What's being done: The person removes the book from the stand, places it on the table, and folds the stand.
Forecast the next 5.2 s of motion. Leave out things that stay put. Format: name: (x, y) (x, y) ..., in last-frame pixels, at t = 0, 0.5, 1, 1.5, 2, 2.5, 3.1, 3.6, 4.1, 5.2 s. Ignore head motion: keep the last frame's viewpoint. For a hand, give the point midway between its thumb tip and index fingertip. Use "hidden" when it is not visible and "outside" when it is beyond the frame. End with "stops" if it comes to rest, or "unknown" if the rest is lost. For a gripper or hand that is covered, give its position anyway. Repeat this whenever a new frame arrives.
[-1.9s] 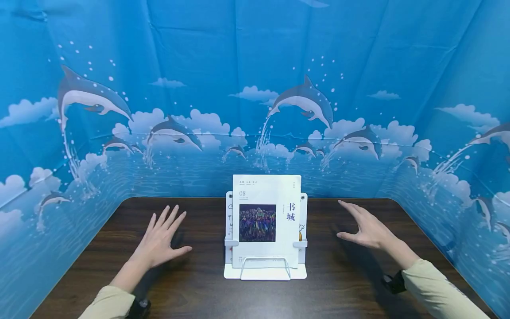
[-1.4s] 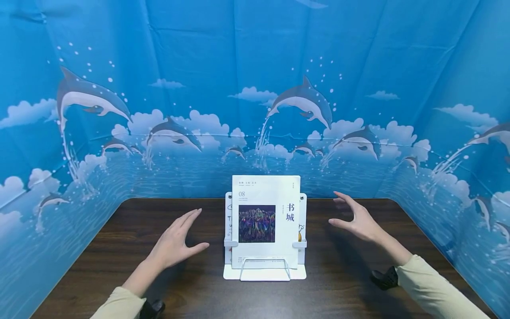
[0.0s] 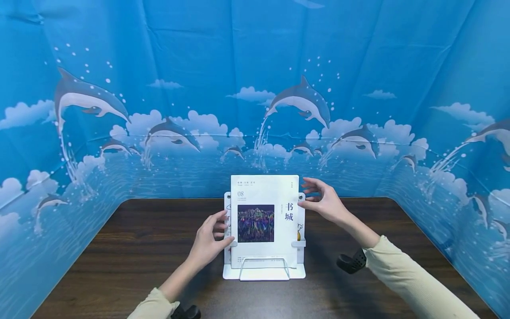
white book with purple cover picture: (265, 221) (265, 221) (265, 221) (266, 221) (265, 222) (266, 221) (265, 222) (263, 220) (266, 212) (268, 190)
left hand: (225, 225) (226, 224) (229, 224) (229, 222) (229, 222) (229, 222) (228, 222) (226, 220) (229, 212) (229, 192)
right hand: (295, 189) (291, 187) (292, 187) (293, 193) (293, 202) (292, 211) (291, 210) (289, 209) (293, 200) (298, 179)

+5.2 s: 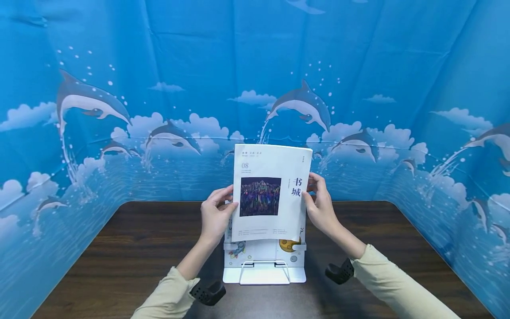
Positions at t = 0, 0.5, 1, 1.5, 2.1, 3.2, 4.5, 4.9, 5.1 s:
white book with purple cover picture: (269, 193) (279, 197) (297, 212) (318, 226) (346, 243) (360, 263) (361, 269) stops
left hand: (230, 195) (238, 198) (256, 210) (277, 222) (306, 234) (319, 256) (323, 270) stops
right hand: (299, 182) (307, 180) (322, 190) (342, 203) (366, 222) (375, 243) (373, 251) stops

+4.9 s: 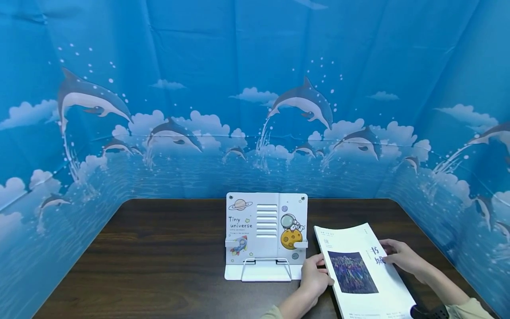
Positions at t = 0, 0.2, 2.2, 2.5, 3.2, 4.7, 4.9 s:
right hand: (375, 251) (375, 253) (373, 259) (374, 260) (366, 243) (318, 226) (312, 227)

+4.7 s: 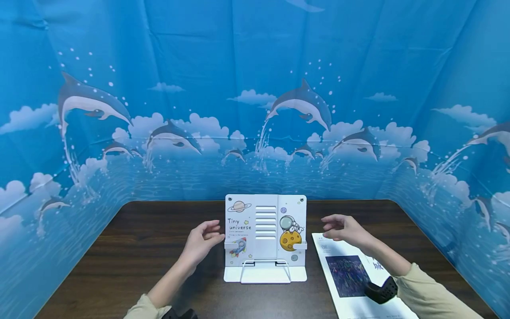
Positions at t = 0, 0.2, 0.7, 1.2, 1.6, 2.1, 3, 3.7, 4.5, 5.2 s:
left hand: (216, 229) (215, 228) (220, 225) (223, 226) (222, 227) (222, 228) (221, 240) (224, 250) (221, 236) (219, 221)
right hand: (317, 228) (311, 228) (300, 227) (299, 228) (298, 228) (298, 227) (295, 221) (291, 216) (295, 218) (278, 273)

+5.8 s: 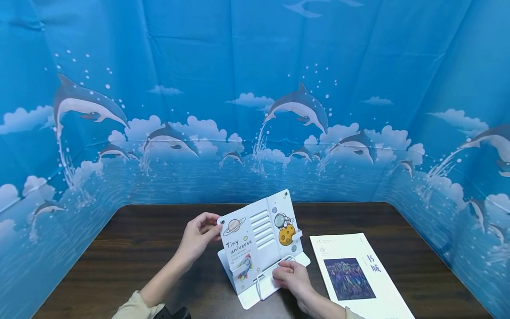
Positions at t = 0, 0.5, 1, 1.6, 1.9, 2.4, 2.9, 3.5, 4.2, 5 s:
left hand: (217, 224) (216, 223) (216, 224) (217, 232) (218, 236) (224, 246) (231, 251) (238, 255) (242, 257) (242, 258)
right hand: (270, 270) (267, 268) (267, 267) (268, 266) (269, 265) (270, 260) (271, 257) (270, 253) stops

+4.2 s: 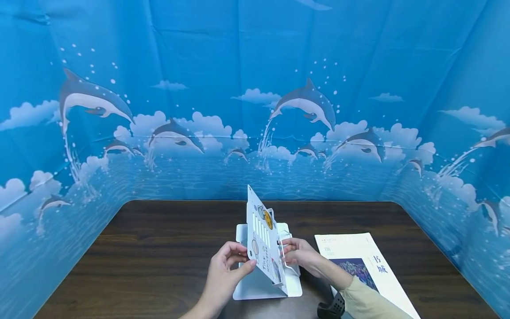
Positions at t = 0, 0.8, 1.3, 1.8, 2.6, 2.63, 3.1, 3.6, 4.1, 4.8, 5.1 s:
white folding book stand with space cartoons: (266, 243) (267, 243) (266, 243) (265, 244) (264, 244) (264, 244) (264, 244) (264, 244) (265, 245) (273, 247) (276, 247)
left hand: (246, 256) (246, 257) (238, 258) (235, 256) (242, 261) (242, 261) (242, 261) stops
right hand: (275, 251) (278, 251) (265, 237) (246, 250) (245, 246) (245, 246) (244, 246) (245, 246) (245, 247) (264, 242) (272, 241)

